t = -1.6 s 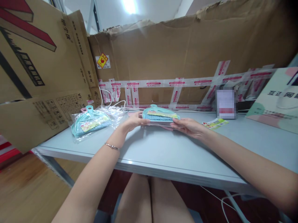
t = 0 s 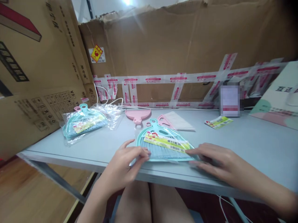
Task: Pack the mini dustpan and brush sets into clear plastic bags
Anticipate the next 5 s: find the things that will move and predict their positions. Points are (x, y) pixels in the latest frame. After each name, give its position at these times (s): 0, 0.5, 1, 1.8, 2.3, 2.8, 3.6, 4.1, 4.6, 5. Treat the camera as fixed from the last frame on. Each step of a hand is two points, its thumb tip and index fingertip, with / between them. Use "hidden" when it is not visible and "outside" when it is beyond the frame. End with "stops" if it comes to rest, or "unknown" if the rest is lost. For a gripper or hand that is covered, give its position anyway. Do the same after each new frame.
teal dustpan and brush set: (162, 144) (159, 143) (160, 144) (221, 143) (291, 143) stops
pink dustpan: (138, 115) (138, 115) (138, 115) (138, 115) (138, 115) (138, 115) (139, 93) (151, 134) (155, 137) (156, 138)
pink brush with white bristles: (172, 121) (172, 121) (172, 121) (172, 121) (172, 121) (172, 121) (172, 121) (172, 118) (171, 119) (199, 97)
clear plastic bag: (162, 144) (159, 143) (160, 145) (221, 145) (290, 144) stops
yellow-green label card: (167, 142) (163, 144) (163, 144) (222, 144) outside stops
left hand: (144, 157)/(148, 161) (143, 149)/(141, 139) (138, 149)/(137, 138) (147, 151)/(138, 139) (142, 152)/(144, 141) (146, 126)/(142, 122) (113, 93)/(108, 87) (142, 101)/(145, 98) (146, 108)/(149, 110) (146, 108)/(150, 111)
right hand: (192, 160)/(186, 156) (181, 150)/(191, 157) (187, 148)/(186, 140) unknown

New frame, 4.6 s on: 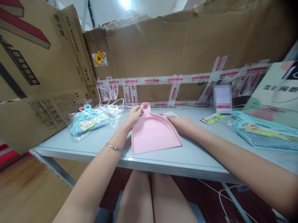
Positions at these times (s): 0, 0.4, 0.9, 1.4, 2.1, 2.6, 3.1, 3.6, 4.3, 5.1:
pink dustpan: (154, 132) (155, 133) (158, 137) (158, 134) (161, 138) (160, 139) (161, 131) (158, 129) (153, 126) (156, 123)
pink brush with white bristles: (168, 116) (192, 95) (157, 127) (157, 130) (158, 134) (157, 135) (158, 129) (156, 126) (151, 124) (154, 120)
yellow-green label card: (212, 118) (212, 118) (212, 118) (212, 118) (212, 118) (212, 118) hidden hidden (163, 120) (165, 119)
left hand: (145, 106)/(148, 108) (146, 106)/(149, 109) (147, 106)/(149, 110) (148, 107)/(152, 110) (155, 114)/(152, 114) (154, 115)/(151, 114) (159, 120)/(154, 113) (155, 118)/(150, 113) (158, 120)/(147, 112) (159, 119)/(145, 109)
right hand: (169, 120)/(168, 119) (206, 92)/(198, 96) (164, 115)/(167, 120) (161, 118)/(169, 124) (161, 120)/(158, 123) (160, 122)/(160, 125) (190, 113)/(190, 114) (193, 116)/(195, 118) (156, 130)/(155, 131) (154, 130)/(152, 131)

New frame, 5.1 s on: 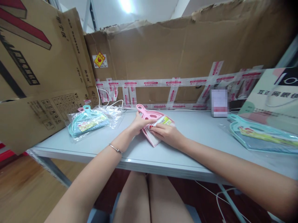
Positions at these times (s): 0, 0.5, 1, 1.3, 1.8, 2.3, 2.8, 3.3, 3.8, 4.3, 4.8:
pink dustpan: (154, 125) (153, 119) (166, 120) (170, 114) (175, 112) (171, 119) (166, 125) (163, 125) (165, 116) (157, 120) (152, 129)
pink brush with white bristles: (153, 122) (151, 118) (164, 118) (169, 113) (173, 111) (169, 117) (165, 124) (163, 123) (163, 114) (155, 118) (151, 126)
yellow-green label card: (162, 122) (156, 117) (169, 117) (174, 113) (177, 110) (173, 115) (169, 121) (169, 123) (169, 117) (159, 121) (153, 126)
clear plastic bag: (113, 115) (113, 115) (111, 113) (112, 111) (130, 121) (131, 123) (143, 113) (152, 113) (160, 109) (156, 113) (153, 126)
left hand: (158, 121)/(144, 112) (153, 118)/(143, 107) (133, 116)/(127, 111) (118, 118)/(119, 117) (122, 125)/(123, 127) (146, 128)/(138, 125) (145, 120)/(147, 119) (158, 123)/(159, 126) (141, 108)/(141, 110) (158, 128)/(152, 121) (142, 127)/(143, 130)
right hand: (153, 132)/(151, 133) (161, 120)/(165, 112) (170, 114)/(169, 111) (176, 111)/(176, 108) (180, 109)/(179, 106) (175, 113)/(174, 110) (169, 118)/(167, 116) (167, 118)/(166, 115) (171, 114)/(171, 111) (169, 116)/(166, 116) (168, 128)/(163, 118)

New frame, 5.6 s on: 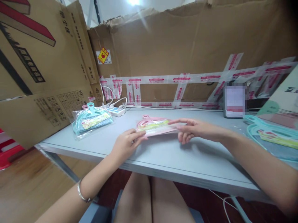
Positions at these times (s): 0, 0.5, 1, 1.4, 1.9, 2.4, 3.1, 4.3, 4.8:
pink dustpan: (157, 126) (156, 129) (162, 117) (163, 117) (165, 121) (189, 117) (186, 118) (170, 107) (169, 108)
pink brush with white bristles: (156, 124) (155, 126) (161, 114) (161, 114) (163, 117) (188, 114) (185, 116) (168, 103) (169, 105)
yellow-green label card: (155, 126) (155, 129) (162, 121) (164, 121) (164, 124) (190, 118) (187, 120) hidden (192, 110)
clear plastic bag: (158, 127) (156, 129) (162, 120) (163, 119) (165, 122) (190, 117) (187, 119) (169, 110) (167, 103)
left hand: (144, 137)/(146, 133) (143, 134)/(137, 136) (155, 129)/(155, 114) (157, 125)/(150, 112) (158, 132)/(154, 115) (151, 121)/(148, 118) (158, 122)/(155, 119) (149, 94)/(155, 98) (142, 87)/(147, 94)
right hand: (176, 133)/(167, 123) (168, 131)/(174, 115) (171, 124)/(175, 112) (170, 120)/(176, 112) (174, 116)/(178, 116) (201, 113)/(204, 112) (196, 114)/(201, 113) (172, 114)/(174, 110) (181, 113)/(189, 105)

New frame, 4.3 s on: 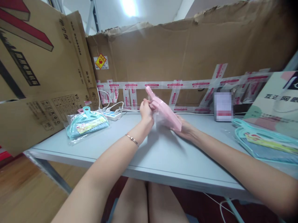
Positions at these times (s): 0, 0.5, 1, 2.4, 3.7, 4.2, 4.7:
teal dustpan and brush set: (265, 141) (265, 141) (265, 141) (265, 141) (265, 141) (217, 117) (183, 100)
pink dustpan: (165, 112) (164, 113) (157, 119) (158, 117) (132, 119) stops
pink brush with white bristles: (163, 108) (164, 110) (158, 117) (157, 115) (167, 125) stops
yellow-green label card: hidden (185, 115) (180, 121) hidden (194, 120) stops
clear plastic bag: (163, 115) (161, 108) (155, 115) (112, 111) stops
clear plastic bag: (265, 142) (265, 142) (265, 142) (265, 142) (265, 142) (218, 120) (184, 104)
yellow-green label card: (269, 142) (269, 142) (269, 142) (269, 142) (269, 142) (219, 119) (184, 103)
left hand: (145, 100)/(150, 104) (138, 93)/(143, 99) (136, 99)/(139, 106) (153, 99)/(147, 97) (145, 134)/(144, 127) (173, 125)/(175, 121) (169, 96)/(171, 96)
right hand: (167, 119)/(168, 114) (175, 118)/(182, 110) (174, 122)/(183, 112) (178, 108)/(184, 99) (188, 123)/(187, 119) unknown

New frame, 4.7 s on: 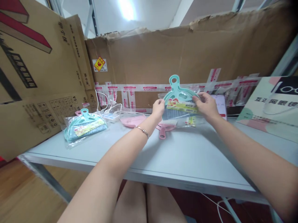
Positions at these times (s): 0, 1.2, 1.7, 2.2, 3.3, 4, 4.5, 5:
teal dustpan and brush set: (180, 103) (160, 106) (163, 108) (161, 108) (164, 135) (166, 116) (168, 108) (164, 112)
clear plastic bag: (181, 107) (161, 106) (162, 110) (160, 111) (160, 141) (162, 118) (159, 109) (152, 100)
yellow-green label card: (181, 105) (167, 121) (170, 126) (173, 127) hidden (191, 127) (184, 125) (182, 128)
right hand: (192, 96)/(192, 97) (168, 113)/(174, 114) (168, 115)/(171, 117) (168, 117)/(171, 117) (175, 126)/(172, 117) (178, 114)/(180, 108) (178, 112)/(186, 109) (177, 113)/(183, 108)

